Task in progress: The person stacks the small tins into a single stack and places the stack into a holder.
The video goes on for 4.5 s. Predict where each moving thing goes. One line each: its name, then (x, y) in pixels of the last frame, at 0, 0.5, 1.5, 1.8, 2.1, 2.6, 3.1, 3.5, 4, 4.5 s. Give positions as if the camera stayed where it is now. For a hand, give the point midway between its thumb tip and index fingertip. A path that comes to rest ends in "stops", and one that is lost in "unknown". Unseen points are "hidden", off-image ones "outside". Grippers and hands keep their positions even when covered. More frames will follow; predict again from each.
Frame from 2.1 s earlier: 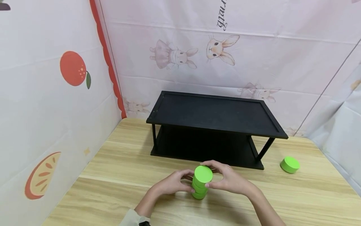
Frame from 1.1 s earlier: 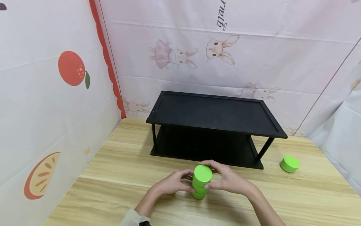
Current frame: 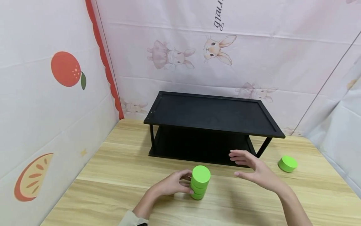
right hand: (229, 162) (253, 159) (277, 157) (284, 157) (288, 155) (292, 157) (289, 160) (289, 161) stops

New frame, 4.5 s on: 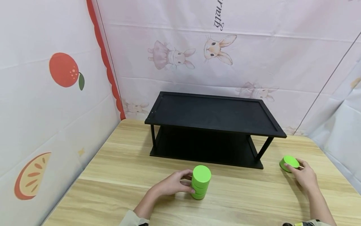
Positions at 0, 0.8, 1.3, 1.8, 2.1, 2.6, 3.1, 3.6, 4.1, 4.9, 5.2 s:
green round tin: (289, 163) (290, 163) (290, 161) (288, 162) (284, 162) (278, 163) (273, 164) (268, 162) (261, 161) (256, 160) (253, 161)
right hand: (288, 161) (289, 160) (289, 159) (286, 160) (284, 160) (277, 161) (272, 161) (267, 159) (260, 157) (254, 158) (252, 158)

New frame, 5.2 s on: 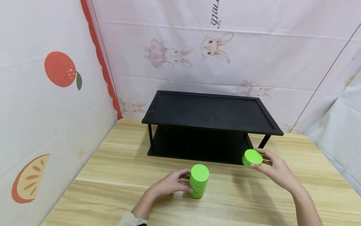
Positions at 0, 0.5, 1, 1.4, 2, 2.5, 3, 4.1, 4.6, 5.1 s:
green round tin: (252, 159) (249, 158) (247, 157) (245, 157) (238, 157) (234, 158) (229, 158) (219, 160) (216, 161) (209, 162)
right hand: (250, 156) (247, 156) (244, 155) (242, 155) (235, 155) (230, 156) (226, 156) (216, 159) (213, 160) (206, 161)

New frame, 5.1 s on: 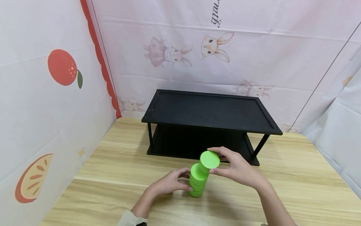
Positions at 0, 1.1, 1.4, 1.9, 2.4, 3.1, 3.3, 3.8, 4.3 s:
green round tin: (209, 162) (201, 167) stops
right hand: (206, 161) (198, 165) (198, 166) (198, 166) (198, 166) (199, 172) (198, 172) (198, 171) (199, 177)

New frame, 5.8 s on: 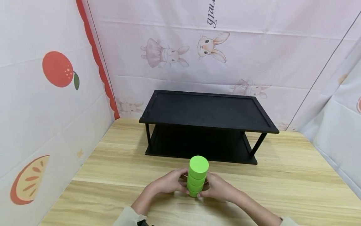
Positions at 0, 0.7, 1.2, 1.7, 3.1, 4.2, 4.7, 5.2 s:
stack of green round tins: (196, 184) (195, 184) (196, 183) (197, 181) (198, 174) (199, 170) stops
green round tin: (199, 168) (198, 167) (199, 165) (199, 163) (201, 154) (203, 150) stops
left hand: (189, 185) (189, 186) (190, 185) (191, 183) (193, 175) (194, 171) stops
right hand: (194, 188) (193, 188) (194, 188) (195, 185) (196, 178) (198, 175) stops

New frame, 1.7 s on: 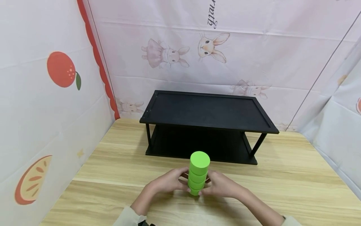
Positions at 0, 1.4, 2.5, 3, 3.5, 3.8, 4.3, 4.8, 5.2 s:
stack of green round tins: (197, 181) (198, 174) (199, 170) (200, 169) (200, 169) (200, 169) (201, 164) (202, 159) (200, 161)
green round tin: (200, 163) (202, 154) (203, 150) (203, 149) (202, 149) (204, 147) (206, 143) (206, 137) (204, 137)
left hand: (191, 183) (193, 175) (194, 171) (194, 171) (194, 171) (195, 170) (196, 168) (197, 164) (195, 165)
right hand: (195, 185) (197, 178) (198, 175) (198, 173) (198, 174) (198, 172) (198, 169) (199, 165) (197, 166)

